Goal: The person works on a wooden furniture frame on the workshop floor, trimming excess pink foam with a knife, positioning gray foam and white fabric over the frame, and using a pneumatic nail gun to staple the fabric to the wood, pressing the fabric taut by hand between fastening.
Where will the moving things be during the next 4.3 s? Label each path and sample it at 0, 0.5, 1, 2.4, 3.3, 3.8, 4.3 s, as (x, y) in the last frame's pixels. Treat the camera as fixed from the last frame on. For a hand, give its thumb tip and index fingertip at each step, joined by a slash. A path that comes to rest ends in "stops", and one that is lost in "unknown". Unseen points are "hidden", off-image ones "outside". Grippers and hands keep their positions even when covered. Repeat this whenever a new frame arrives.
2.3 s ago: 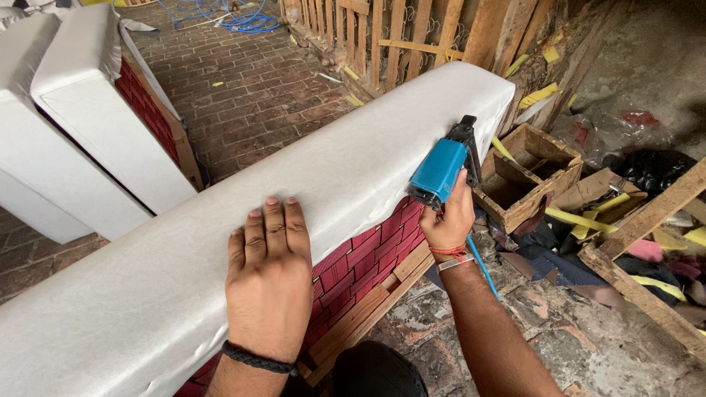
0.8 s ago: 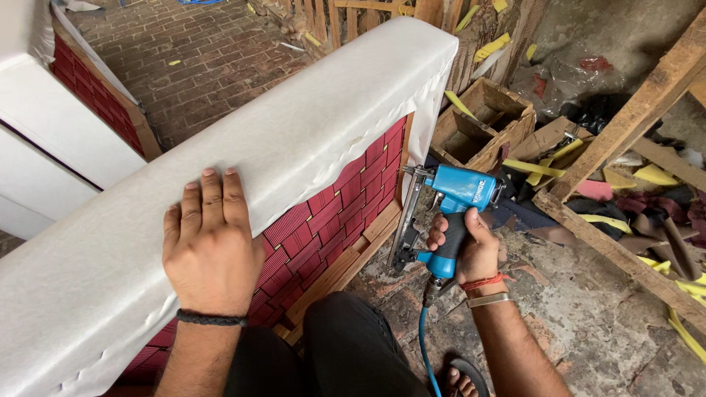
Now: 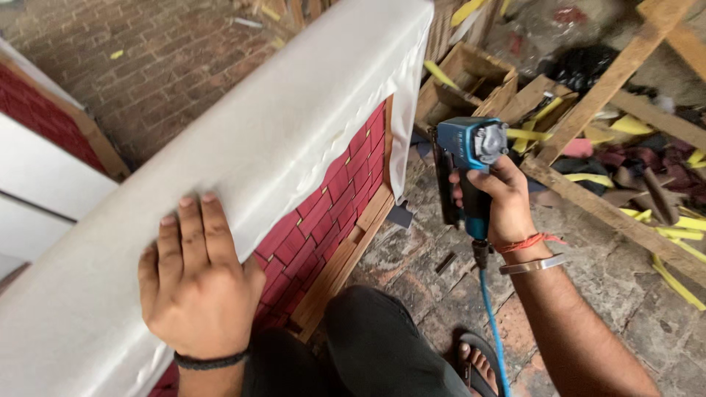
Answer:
blue pneumatic staple gun: (469, 171) hidden hidden hidden outside stops
strip of metal staples: (446, 262) (446, 262) (446, 262) (403, 189) outside stops
left hand: (226, 244)/(206, 196) (232, 249)/(221, 206) (276, 266)/(253, 226) (505, 382)/(508, 377) outside/(670, 155) unknown

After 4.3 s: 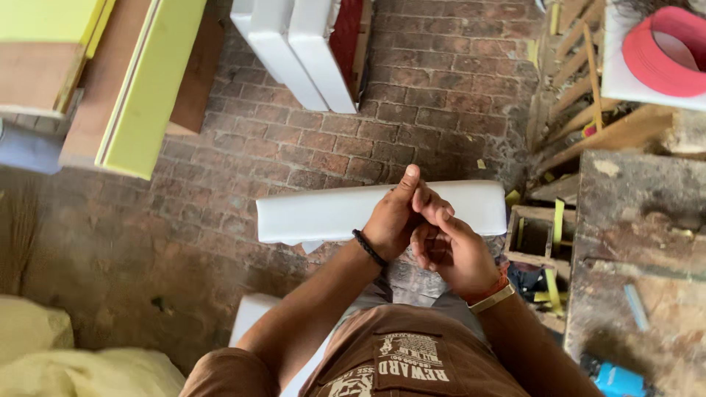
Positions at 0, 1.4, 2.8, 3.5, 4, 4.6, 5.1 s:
wooden frame with white upholstery and pink foam: (370, 213) (370, 213) (346, 217) (303, 200) (289, 210) (262, 221) (249, 233)
left hand: (404, 167)/(422, 202) (301, 278)/(321, 271) (385, 226)/(368, 219) (318, 205)/(276, 198) (296, 211)/(254, 222) (264, 247)/(230, 279) (242, 299)/(199, 322)
right hand: (451, 206)/(415, 205) (354, 242)/(350, 240) (433, 177)/(435, 178) (304, 206)/(299, 170) (276, 209)/(272, 192) (243, 244)/(226, 227) (246, 223)/(254, 204)

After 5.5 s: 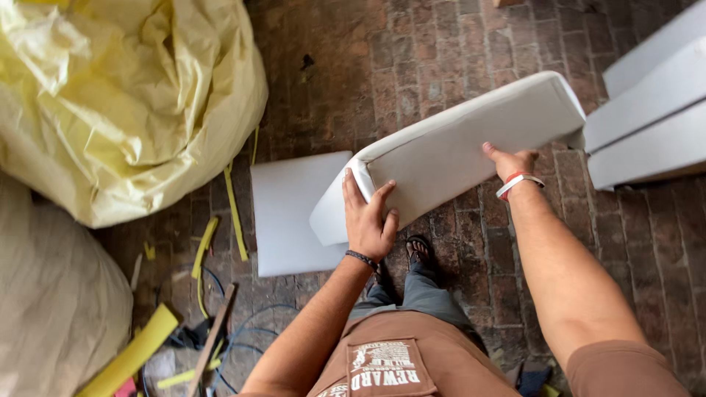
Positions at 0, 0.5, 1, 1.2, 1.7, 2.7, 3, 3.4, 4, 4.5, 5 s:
wooden frame with white upholstery and pink foam: (447, 154) (385, 160) (233, 208) (190, 205) (171, 220) (249, 219) (246, 231) (221, 246) (225, 238) (233, 237) (258, 246)
left hand: (391, 211)/(390, 181) (259, 232)/(259, 212) (319, 174)/(329, 126) (238, 177)/(242, 133) (95, 237)/(57, 193) (200, 246)/(185, 222) (239, 212)/(242, 208) (202, 156)/(197, 154) (282, 262)/(259, 212) (277, 260)/(252, 209) (305, 261)/(298, 219)
right hand: (486, 141)/(515, 145) (387, 165)/(397, 165) (226, 274)/(234, 239) (243, 226)/(241, 227) (352, 178)/(346, 189) (330, 216)/(334, 219) (323, 227)/(329, 238) (326, 243)/(324, 275) (319, 230)/(321, 260) (330, 237)/(332, 244) (324, 251)/(329, 256)

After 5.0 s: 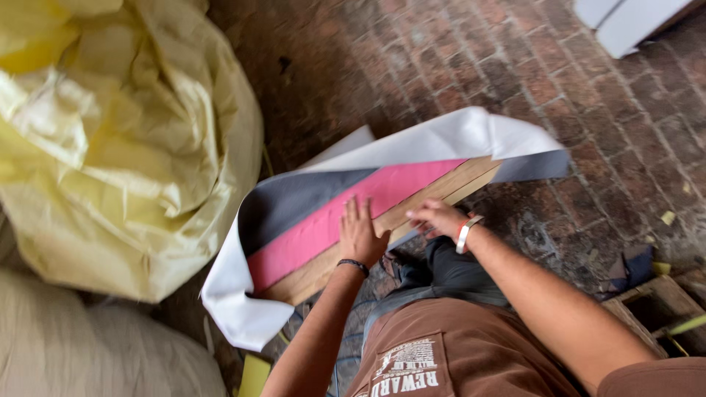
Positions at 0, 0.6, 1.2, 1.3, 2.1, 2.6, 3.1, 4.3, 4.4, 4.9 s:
wooden frame with white upholstery and pink foam: (375, 210) (403, 194) (415, 214) (430, 224) (588, 284) (588, 284) (588, 284) (397, 249) (392, 247) (376, 224)
long metal knife blade: hidden hidden hidden hidden outside outside outside (503, 190) (478, 185) (441, 179)
left hand: (391, 232)/(365, 195) (415, 191)/(384, 159) (483, 171)/(480, 143) (508, 189)/(511, 169) (562, 305)/(573, 298) (530, 271)/(533, 258) (518, 260)/(518, 247) (401, 214)/(394, 175) (397, 217)/(393, 177) (397, 210)/(396, 169)
right hand: (410, 212)/(415, 216) (524, 173)/(519, 179) (563, 279)/(553, 276) (570, 291)/(560, 287) (702, 377)/(697, 366) outside outside (501, 246)/(493, 248) (490, 241)/(483, 242) (460, 233)/(455, 235)

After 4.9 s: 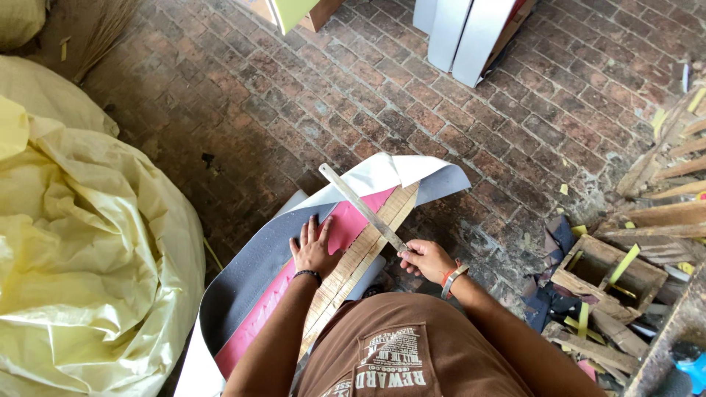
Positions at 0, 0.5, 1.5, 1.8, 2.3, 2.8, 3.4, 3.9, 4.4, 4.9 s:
wooden frame with white upholstery and pink foam: (314, 265) (330, 271) (311, 314) (306, 320) (295, 328) (285, 340) (289, 329) (287, 326) (291, 330) (287, 323)
long metal knife blade: (366, 212) (351, 208) (328, 261) (294, 297) (257, 347) (263, 345) (283, 315) (276, 317) (284, 312) (280, 325)
left hand: (343, 253)/(330, 217) (338, 253)/(320, 225) (237, 380)/(218, 388) (221, 370)/(215, 375) (225, 360)/(218, 372) (242, 352)/(228, 367) (245, 348)/(232, 370) (249, 346)/(230, 369) (250, 345)/(230, 369) (254, 340)/(236, 365)
right hand: (404, 254)/(400, 257) (403, 229)/(401, 232) (369, 220)/(367, 217) (323, 241)/(329, 239) (287, 294)/(296, 280) (295, 286)/(301, 271) (310, 259)/(312, 246) (313, 266)/(318, 253) (321, 262)/(325, 248) (313, 271)/(316, 257)

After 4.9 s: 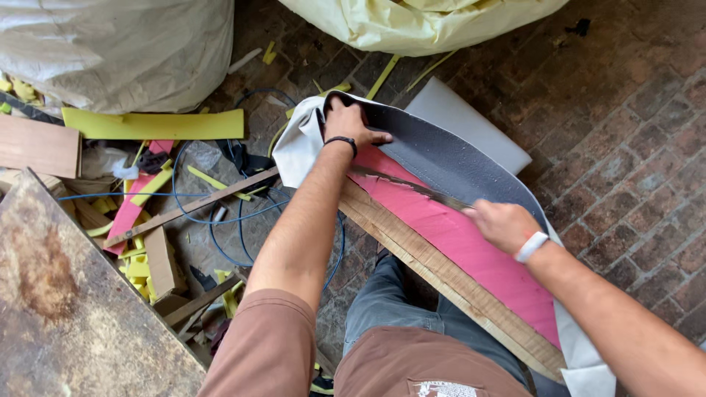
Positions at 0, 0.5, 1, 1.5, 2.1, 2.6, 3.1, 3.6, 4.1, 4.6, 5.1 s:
wooden frame with white upholstery and pink foam: (441, 226) (437, 231) (438, 230) (439, 226) (446, 225) (441, 227) (446, 229) (445, 228) (446, 229) (460, 223) (469, 210)
long metal knife blade: (414, 187) (408, 189) (431, 200) (457, 209) (448, 200) (449, 206) (457, 217) (453, 229) (414, 229) (465, 238) (477, 223)
left hand: (384, 141)/(358, 122) (384, 140)/(358, 123) (385, 138)/(361, 121) (384, 131)/(358, 117) (425, 175)/(397, 120) (413, 167)/(390, 119) (413, 166)/(389, 117) (411, 159)/(385, 112) (408, 166)/(385, 116) (411, 181)/(405, 138) (412, 179)/(409, 151)
right hand: (461, 211)/(476, 214) (457, 209)/(474, 213) (458, 209)/(470, 213) (495, 221)/(507, 223) (495, 217)/(469, 201) (501, 234)/(473, 213) (508, 243)/(479, 223) (505, 268)/(482, 241) (478, 271)/(458, 246) (499, 258)/(496, 231) (510, 242)/(508, 219)

